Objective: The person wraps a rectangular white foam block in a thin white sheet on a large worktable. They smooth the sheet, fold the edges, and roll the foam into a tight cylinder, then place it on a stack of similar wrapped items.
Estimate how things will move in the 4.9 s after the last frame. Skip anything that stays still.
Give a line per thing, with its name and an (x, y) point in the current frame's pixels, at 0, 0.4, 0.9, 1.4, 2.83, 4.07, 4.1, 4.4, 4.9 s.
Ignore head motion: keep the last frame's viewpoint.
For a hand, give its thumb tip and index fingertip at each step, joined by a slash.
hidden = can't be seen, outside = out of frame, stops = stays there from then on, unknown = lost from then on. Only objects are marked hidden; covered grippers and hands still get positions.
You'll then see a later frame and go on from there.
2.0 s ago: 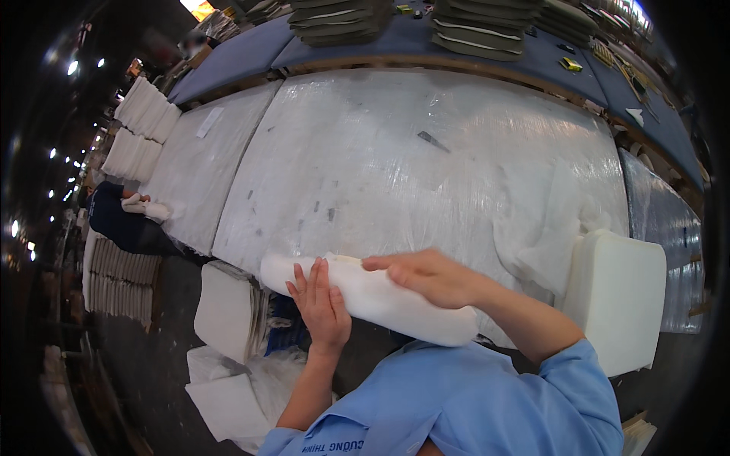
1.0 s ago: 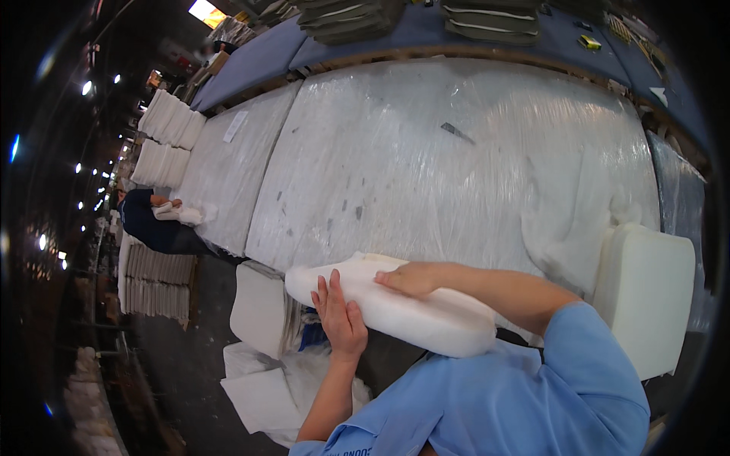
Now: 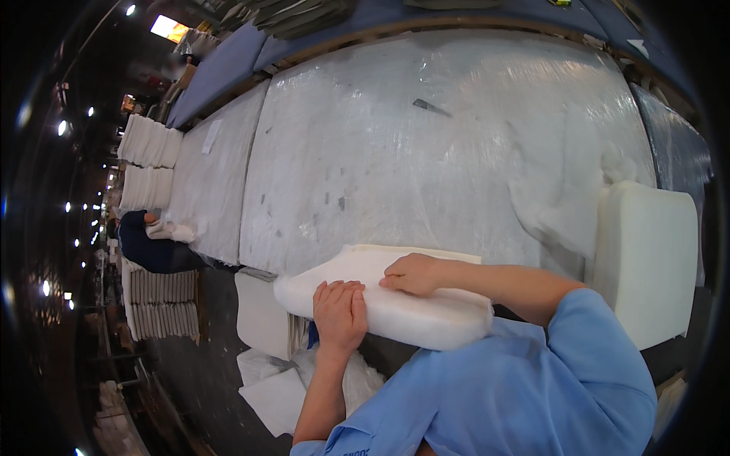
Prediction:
white foam cushion wrapped in thin batting: (386, 299) (387, 295) (398, 288) (412, 285) (343, 306) (357, 299) (358, 300) (372, 297) (381, 300)
left hand: (357, 295)/(361, 289) (357, 292)/(361, 288) (395, 302)/(399, 290) (398, 294)/(401, 288) (323, 307)/(293, 285) (300, 289)/(293, 269) stops
right hand: (377, 286)/(397, 290) (391, 286)/(410, 290) (408, 295)/(423, 286) (456, 300)/(469, 298) (325, 283)/(332, 280) (305, 282)/(321, 286) (304, 284)/(320, 287) (325, 278)/(341, 279) (344, 278)/(368, 277)

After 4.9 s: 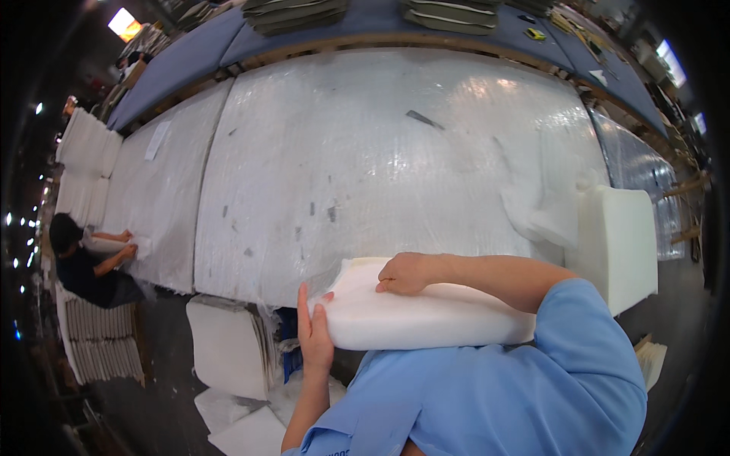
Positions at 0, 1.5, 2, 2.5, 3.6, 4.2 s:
white foam cushion wrapped in thin batting: (422, 310) (416, 305) (438, 263) (469, 259) (457, 274) (442, 289)
left hand: (319, 307)/(305, 286) (352, 292)/(368, 272) (460, 278)/(433, 260) (458, 271)/(448, 220) (463, 262)/(458, 254) (437, 272)/(429, 263)
right hand: (374, 293)/(394, 290) (352, 266)/(357, 268) (451, 234)/(455, 247) (475, 233)/(477, 246) (463, 274)/(473, 265) (450, 286)/(462, 288)

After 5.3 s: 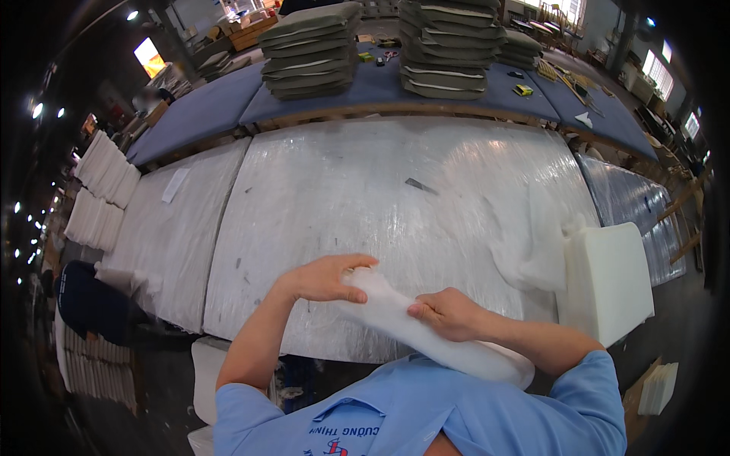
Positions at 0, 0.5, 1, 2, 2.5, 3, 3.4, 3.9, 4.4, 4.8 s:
white foam cushion wrapped in thin batting: (420, 328) (427, 329) (423, 327) (428, 328) (434, 325) (435, 326) (433, 327) (437, 324) (434, 326) (443, 322)
left hand: (372, 297)/(376, 268) (381, 284)/(382, 284) (358, 254)/(357, 254) (396, 315)/(394, 296) (415, 314)/(395, 266) (421, 315)/(399, 263) (414, 308)/(407, 297) (423, 292)/(416, 286) (417, 288)/(411, 288) (419, 282)/(414, 279)
right hand: (411, 307)/(417, 317) (389, 304)/(408, 309) (382, 291)/(392, 302) (370, 279)/(379, 293) (399, 267)/(401, 286) (411, 293)/(416, 301) (434, 287)/(442, 300) (438, 302)/(441, 318) (420, 301)/(425, 307) (448, 294)/(455, 305)

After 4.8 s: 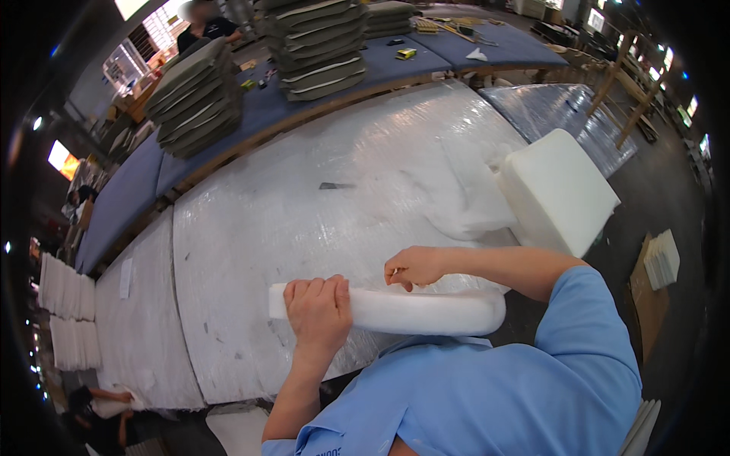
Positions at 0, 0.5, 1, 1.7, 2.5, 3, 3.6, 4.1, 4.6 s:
white foam cushion wrapped in thin batting: (388, 310) (397, 304) (416, 298) (433, 283) (418, 286) (404, 295) (418, 276) (403, 279) (408, 290)
left hand: (345, 282)/(343, 281) (341, 279)/(340, 276) (467, 318)/(469, 284) (463, 291)/(464, 284) (473, 294)/(450, 261) (472, 299)/(461, 270) (465, 313)/(444, 263) (448, 277)/(445, 271) (437, 271)/(436, 264)
right hand: (387, 280)/(401, 286) (438, 262)/(438, 267) (502, 305)/(485, 282) (498, 287)/(490, 274) (451, 291)/(458, 296) (417, 282)/(412, 286) (482, 303)/(464, 269) (458, 281)/(457, 279) (454, 284)/(453, 294)

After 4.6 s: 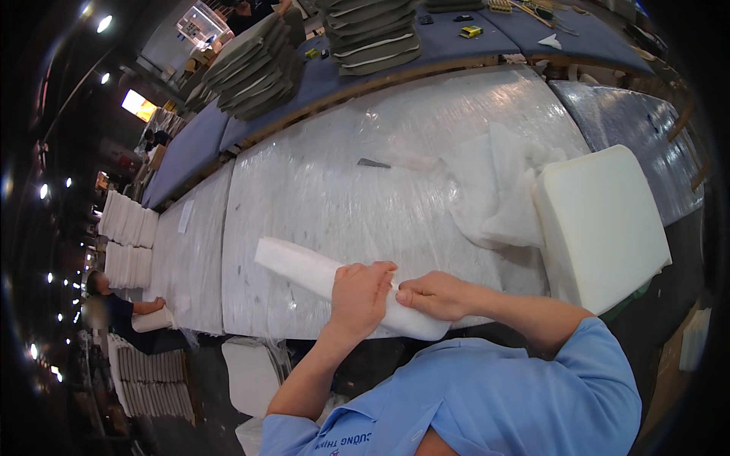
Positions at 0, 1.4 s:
white foam cushion wrapped in thin batting: (351, 287) (357, 301)
left hand: (385, 279)/(388, 272) (402, 331)/(375, 301)
right hand: (399, 297)/(409, 305) (368, 300)/(369, 297)

